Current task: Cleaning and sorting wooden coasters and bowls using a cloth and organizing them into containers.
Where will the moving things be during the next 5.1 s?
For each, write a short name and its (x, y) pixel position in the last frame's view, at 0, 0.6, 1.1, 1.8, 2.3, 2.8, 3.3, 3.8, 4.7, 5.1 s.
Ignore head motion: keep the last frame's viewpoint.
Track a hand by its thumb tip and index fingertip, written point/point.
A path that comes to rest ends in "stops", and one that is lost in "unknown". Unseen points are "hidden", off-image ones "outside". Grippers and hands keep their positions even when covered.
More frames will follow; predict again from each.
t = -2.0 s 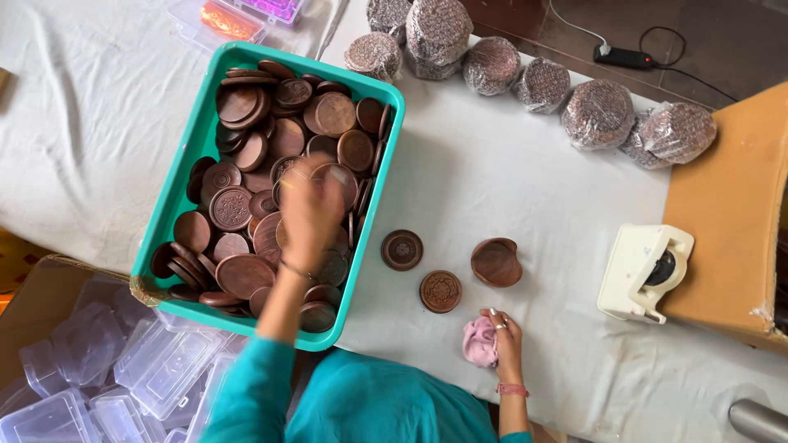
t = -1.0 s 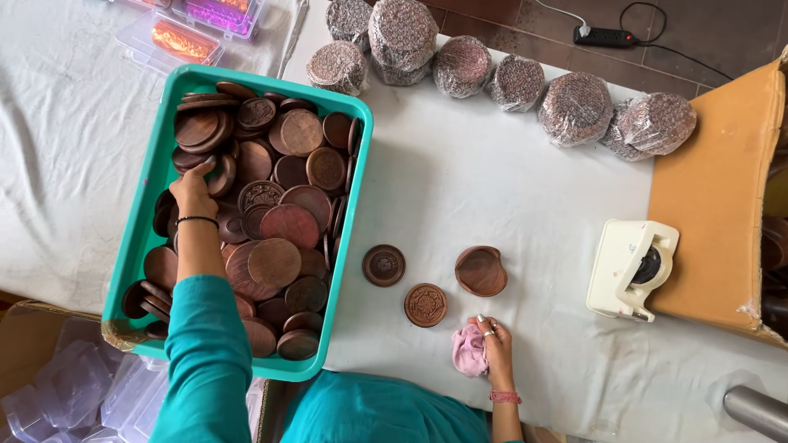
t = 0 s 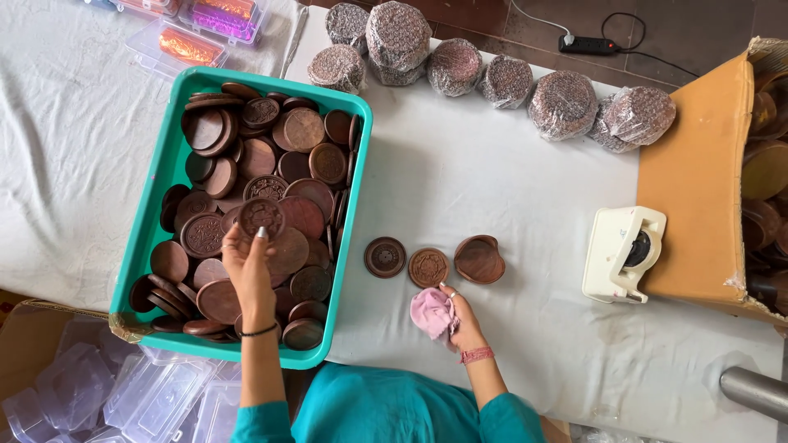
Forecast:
pink cloth: (432, 314) (447, 331) (449, 329) (454, 328) (439, 300) (441, 312) (457, 315) (468, 316) (464, 316) (455, 325)
brown carved wooden coaster: (427, 267) (436, 252) (436, 252) (436, 252) (436, 252) (436, 252) (436, 252) (436, 252) (439, 251) (405, 235)
reddish-brown rimmed wooden coaster: hidden hidden hidden (286, 167) (433, 256) (423, 245) (398, 216) (403, 216) (409, 266) (413, 293)
small flower-carved wooden coaster: (261, 219) hidden hidden hidden (255, 180) stops
left hand: (262, 233)/(247, 221) (259, 189)/(241, 172) (260, 169)/(231, 166) (259, 173)/(265, 176) (414, 251)/(413, 251) (404, 240)/(402, 243) (446, 257)/(426, 221) (408, 229)/(394, 196) (443, 275)/(429, 233) (426, 256)/(413, 221)
right hand: (443, 286)/(436, 294) (452, 302)/(438, 304) (457, 297)/(442, 302) (463, 300)/(447, 302) (453, 276)/(445, 278) (452, 288)/(445, 289) (467, 299)/(460, 293) (486, 304)/(481, 293) (476, 318)/(475, 298) (464, 324)/(461, 310)

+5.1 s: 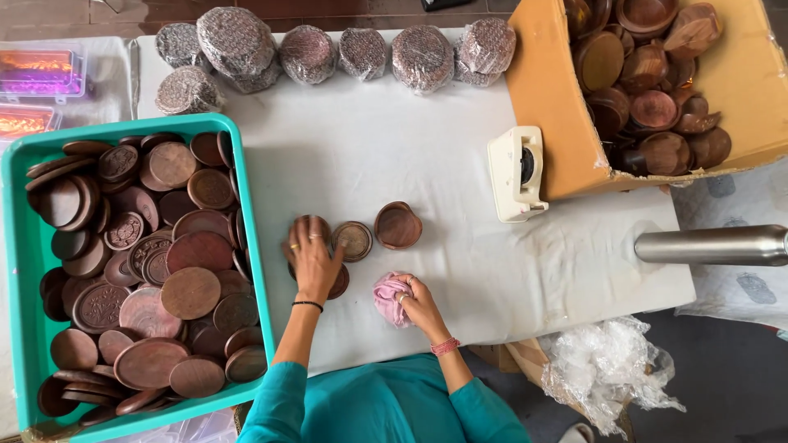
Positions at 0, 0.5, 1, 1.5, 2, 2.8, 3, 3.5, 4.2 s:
pink cloth: (392, 299) (395, 282) (376, 298) (384, 287) (387, 298) (400, 281) (424, 261) (637, 292) (414, 276)
tan rimmed wooden coaster: (352, 241) (354, 254) (372, 283) (378, 283) (384, 284) (381, 272) (396, 302) (375, 284) hidden
left hand: (341, 246)/(315, 218) (374, 267)/(356, 239) (351, 294)/(383, 284) (362, 288)/(389, 278) (366, 280)/(398, 274) (350, 269)/(393, 261) (374, 282)/(403, 277) (345, 266)/(385, 258) (366, 270)/(390, 267)
right hand: (398, 295)/(393, 284) (403, 297)/(406, 266) (356, 332)/(342, 303) (369, 314)/(349, 286) (377, 328)/(366, 308) (394, 313)/(381, 283) (406, 292)/(397, 266) (660, 285)/(680, 286) (387, 295)/(380, 269)

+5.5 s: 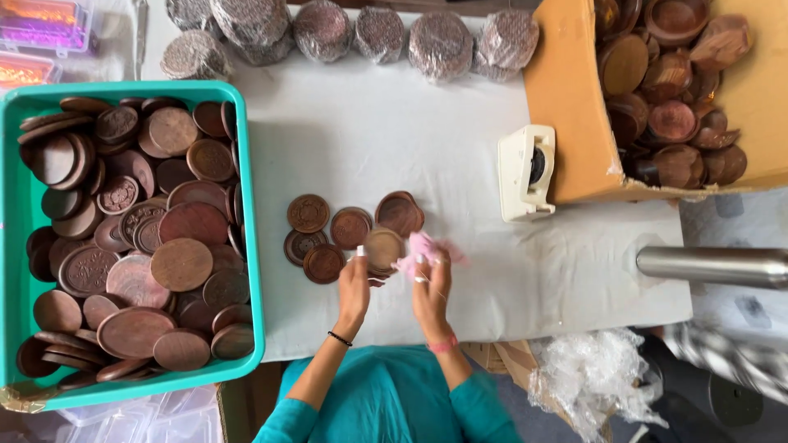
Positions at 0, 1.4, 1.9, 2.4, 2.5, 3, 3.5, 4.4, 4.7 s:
pink cloth: (425, 253) (401, 249) (396, 264) (384, 254) (394, 245) (397, 270) (399, 266) (389, 259) (397, 259)
tan rimmed wooden coaster: (382, 251) (384, 284) (378, 277) (371, 270) (370, 268) (375, 273) (379, 277) (367, 274) (384, 287)
left hand: (359, 252)/(377, 262) (358, 254)/(400, 251) (360, 255)/(397, 252) (356, 254)/(382, 241) (349, 240)/(385, 230) (369, 256)/(386, 256) (367, 251)/(393, 249) (351, 246)/(385, 243) (379, 259)/(400, 255)
right hand: (419, 257)/(419, 242) (395, 256)/(391, 238) (379, 285)/(370, 254) (373, 270)/(361, 242) (384, 255)/(380, 225) (375, 293)/(378, 261) (385, 278)/(390, 247) (385, 279)/(379, 244) (390, 271)/(389, 243)

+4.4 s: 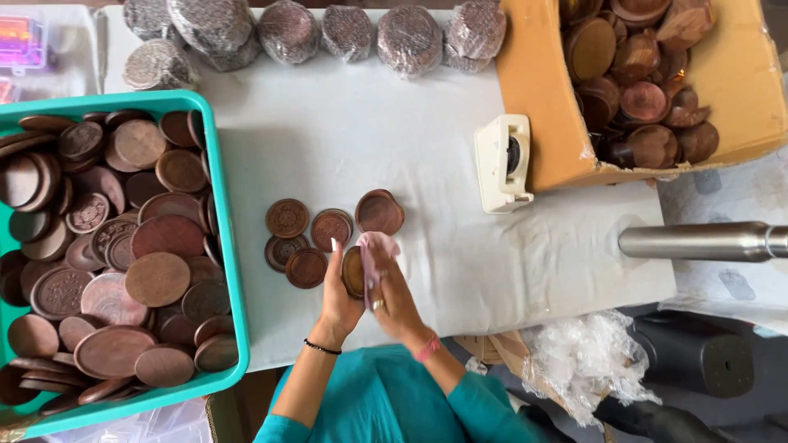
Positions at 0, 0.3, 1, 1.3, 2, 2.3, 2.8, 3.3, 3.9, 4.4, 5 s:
pink cloth: (378, 256) (386, 256) (467, 282) (543, 319) (389, 277) (412, 281) (443, 251) (371, 260) (366, 277) (381, 257) (380, 244)
tan rimmed wooden coaster: (356, 272) (374, 285) (377, 220) (379, 210) (378, 216) stops
reddish wooden coaster: (330, 229) (330, 229) (330, 229) (330, 229) (330, 229) (330, 229) (332, 231) (368, 244) (382, 261) (375, 268) (366, 279)
left hand: (339, 245)/(374, 241) (368, 257)/(389, 252) (369, 221)/(367, 222) (375, 223)/(356, 233) (378, 281)/(373, 270) (399, 292)/(393, 269) (352, 249)/(330, 218) (354, 263)/(378, 250) (350, 257)/(380, 256) (344, 260)/(385, 254) (366, 259)/(374, 246)
right hand: (374, 276)/(367, 242) (380, 268)/(377, 240) (488, 265)/(475, 272) (561, 304)/(558, 301) (438, 264)/(430, 255) (414, 283)/(407, 254) (447, 260)/(456, 239) (369, 292)/(348, 270) (366, 296)/(356, 268) (373, 274)/(365, 247) (385, 246)/(379, 236)

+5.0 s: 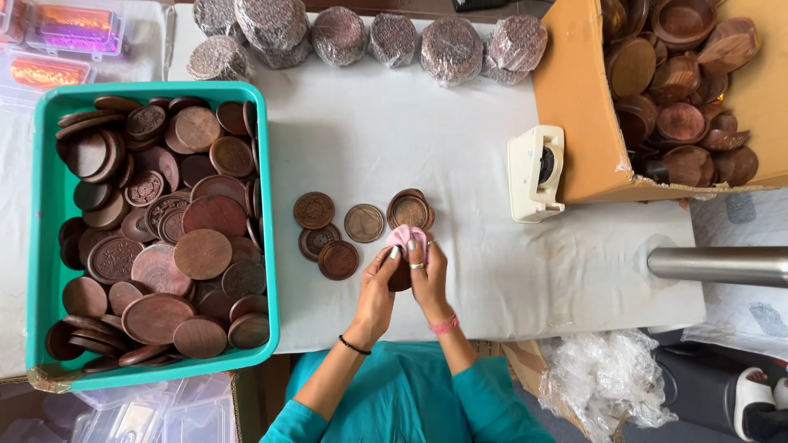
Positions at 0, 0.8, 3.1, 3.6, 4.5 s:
pink cloth: (408, 242) (420, 261) (475, 334) (504, 318) (526, 329)
reddish wooden coaster: (396, 271) (415, 282) (410, 222) stops
left hand: (393, 256)/(401, 244) (413, 268)/(408, 292) unknown
right hand: (413, 244)/(408, 235) (436, 253)/(421, 252) (489, 322)/(478, 321) (521, 304)/(505, 296) (553, 323)/(540, 319)

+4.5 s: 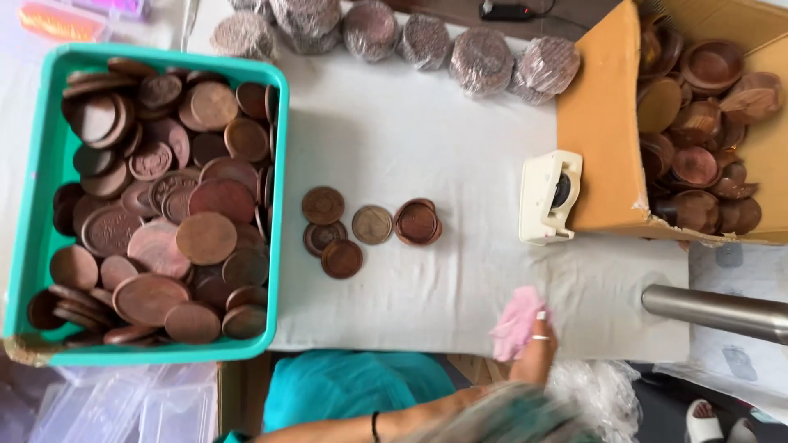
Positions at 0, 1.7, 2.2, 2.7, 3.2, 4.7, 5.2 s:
pink cloth: (517, 322) hidden hidden (472, 278) (402, 223) (393, 220) (404, 219)
olive-tan wooden coaster: (372, 224) (372, 224) (372, 224) (371, 217) (382, 211) hidden (381, 242)
left hand: (481, 424)/(492, 418) (337, 391)/(341, 381) (470, 259)/(467, 252) (382, 242)/(374, 204) (357, 211)/(386, 188) (362, 216)/(403, 206) (336, 207)/(399, 200)
right hand: (544, 318)/(531, 313) (377, 321)/(376, 324) (387, 291)/(386, 294) (494, 266)/(488, 252) (387, 255)/(381, 218) (383, 236)/(374, 208) (395, 246)/(384, 214)

